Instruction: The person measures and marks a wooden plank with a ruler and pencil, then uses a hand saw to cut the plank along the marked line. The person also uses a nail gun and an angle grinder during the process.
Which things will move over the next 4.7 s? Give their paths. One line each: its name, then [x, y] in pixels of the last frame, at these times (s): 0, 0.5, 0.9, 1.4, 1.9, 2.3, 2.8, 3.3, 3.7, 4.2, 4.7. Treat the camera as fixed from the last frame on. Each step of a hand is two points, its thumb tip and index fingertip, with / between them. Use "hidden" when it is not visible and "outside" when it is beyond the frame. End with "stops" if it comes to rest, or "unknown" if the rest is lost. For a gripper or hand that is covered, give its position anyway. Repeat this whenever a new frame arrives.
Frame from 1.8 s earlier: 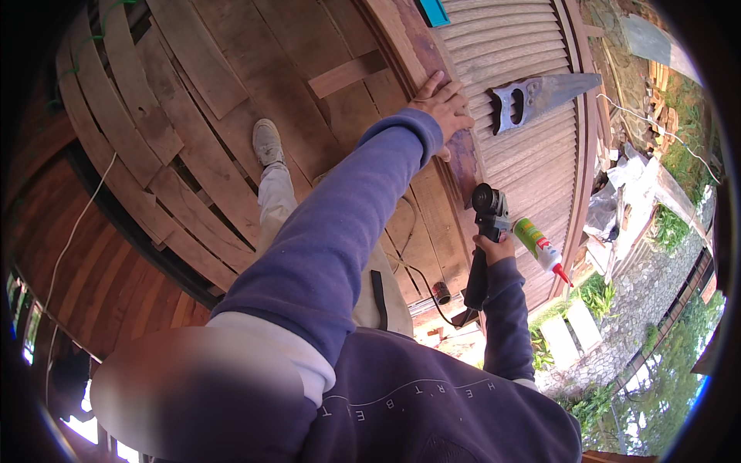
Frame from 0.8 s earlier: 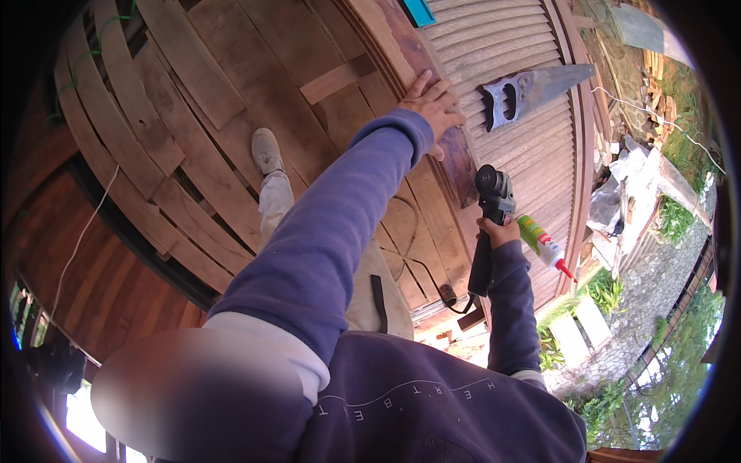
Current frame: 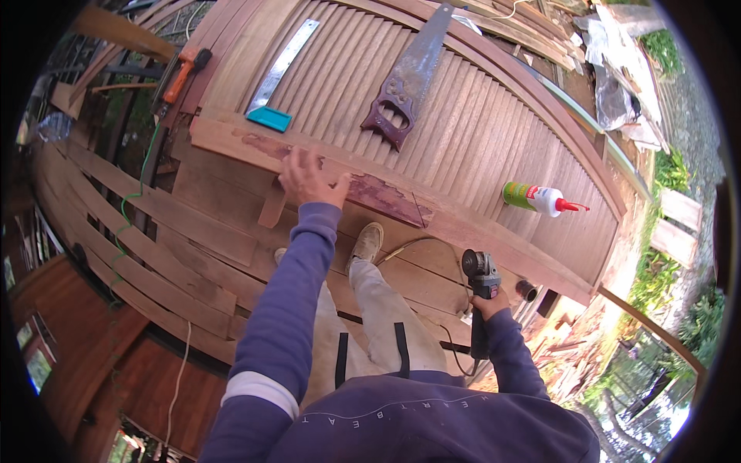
angle grinder: [483, 292] [459, 318] [459, 308] [457, 286] [447, 260] [448, 259] [447, 258] [446, 256] [449, 253] [448, 247] [448, 238]
wooden plank with dark patches: [330, 176] [303, 178] [298, 158] [357, 254] [339, 258] stops
left hand: [344, 176]/[308, 149] [299, 153]/[274, 179] [319, 179]/[275, 166] [358, 279]/[335, 255] [346, 277]/[324, 259] stops
right hand: [471, 297]/[480, 287] [448, 318]/[462, 308] [449, 312]/[461, 302] [445, 290]/[456, 281] [435, 268]/[445, 262] [434, 265]/[445, 259] [434, 264]/[443, 259] [434, 262]/[443, 258] [435, 260]/[446, 254] [435, 254]/[444, 250] [435, 245]/[443, 242]

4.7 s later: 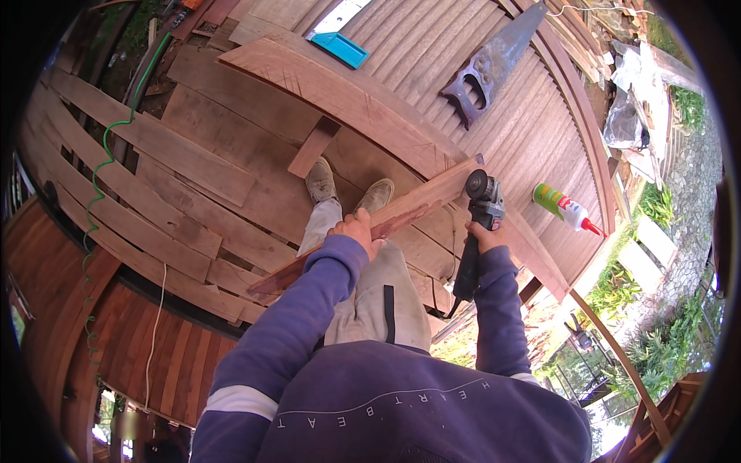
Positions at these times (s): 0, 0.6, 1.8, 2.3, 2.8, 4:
angle grinder: [482, 220] [487, 209] [475, 253] [483, 314] [497, 336] [546, 224]
wooden plank with dark patches: [377, 223] [377, 225] [387, 199] [312, 126] [346, 120] [310, 255]
left hand: [380, 242]/[359, 221] [380, 244]/[359, 221] [367, 228]/[347, 204] [277, 175]/[261, 143] [304, 172]/[277, 140] [337, 310]/[293, 298]
right hand: [469, 223]/[475, 222] [475, 212]/[480, 211] [449, 249]/[460, 245] [482, 286]/[457, 276] [484, 313]/[477, 302] [527, 215]/[525, 216]

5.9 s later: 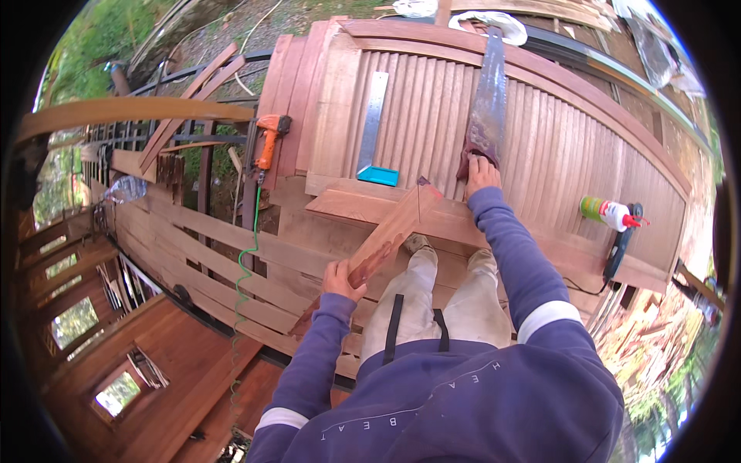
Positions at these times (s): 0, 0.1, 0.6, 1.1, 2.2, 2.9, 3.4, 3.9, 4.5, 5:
wooden plank with dark patches: [366, 259] [370, 253] [414, 228] [428, 211] [443, 210] [449, 207] [449, 209] stops
hand saw: [486, 106] [493, 111] [585, 235] [534, 292] [485, 293] [466, 295] [464, 301] [464, 304] [490, 286] [472, 295]
left hand: [363, 284]/[347, 261] [364, 278]/[351, 253] [399, 243]/[406, 214] [415, 230]/[427, 198] [463, 233]/[464, 203] [466, 231]/[464, 199] [466, 231]/[464, 202] stops
right hand: [471, 181]/[471, 159] [479, 179]/[479, 160] [533, 295]/[537, 295] [465, 324]/[464, 328] [432, 303]/[430, 306] [413, 309]/[412, 308] [409, 315]/[408, 314] [411, 313]/[411, 313] [447, 288]/[443, 292] [412, 311]/[411, 311]

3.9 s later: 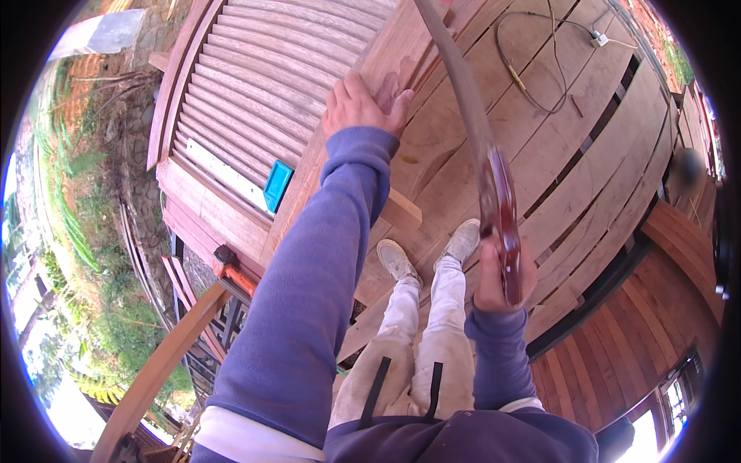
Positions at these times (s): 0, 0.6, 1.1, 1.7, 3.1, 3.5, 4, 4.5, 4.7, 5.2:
hand saw: [483, 141] [456, 68] [483, 136] [486, 156] [482, 138] [454, 82] [465, 111] [476, 130] [452, 89] [453, 71]
right hand: [490, 245]/[490, 245] [471, 161]/[475, 172] [489, 240]/[489, 240] [491, 263]/[491, 260] [491, 243]/[495, 242] [472, 174]/[477, 181] [480, 206]/[483, 201] [488, 219]/[488, 220] [471, 171]/[472, 175] [470, 155]/[472, 160]

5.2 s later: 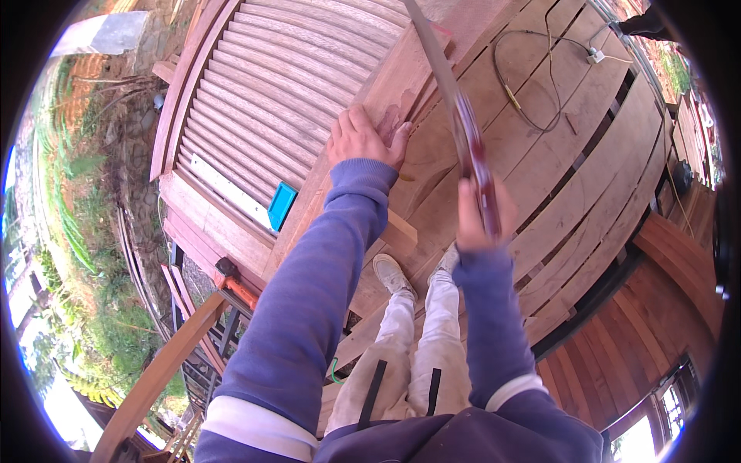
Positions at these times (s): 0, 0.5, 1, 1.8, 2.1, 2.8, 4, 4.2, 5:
wooden plank with dark patches: [364, 138] [365, 136] [366, 135] [372, 135] [363, 135] [366, 135] [324, 117] [324, 119] [365, 128]
hand saw: [456, 104] [457, 86] [459, 77] [483, 187] [450, 78] [456, 85] [436, 145] [443, 156] [448, 85]
left hand: [405, 127]/[360, 110] [407, 125]/[364, 109] [409, 125]/[365, 108] [412, 124]/[368, 108] [404, 124]/[357, 109] [408, 125]/[363, 108] [347, 104]/[305, 92] [346, 104]/[302, 90] [398, 122]/[355, 115]
right hand: [468, 186]/[469, 190] [468, 164]/[473, 172] [469, 161]/[472, 169] [481, 263]/[484, 254] [459, 155]/[464, 164] [465, 158]/[469, 171] [410, 230]/[422, 224] [417, 238]/[427, 232] [453, 164]/[456, 171]

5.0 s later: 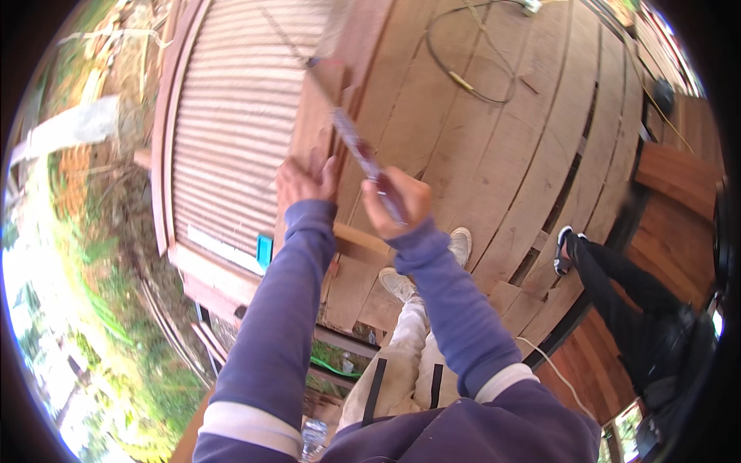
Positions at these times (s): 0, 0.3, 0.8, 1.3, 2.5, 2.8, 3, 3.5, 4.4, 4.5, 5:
hand saw: [338, 118] [404, 188] [412, 197] [415, 196] [330, 91] [414, 195] [324, 85] [313, 76] [332, 97] [324, 76] [325, 93]
right hand: [368, 184]/[375, 187] [430, 272]/[435, 272] [439, 274]/[437, 274] [437, 269]/[437, 266] [367, 145]/[376, 156] [441, 274]/[440, 275] [359, 134]/[367, 143] [348, 128]/[357, 138] [373, 166]/[380, 170] [360, 135]/[369, 144] [368, 163]/[379, 173]

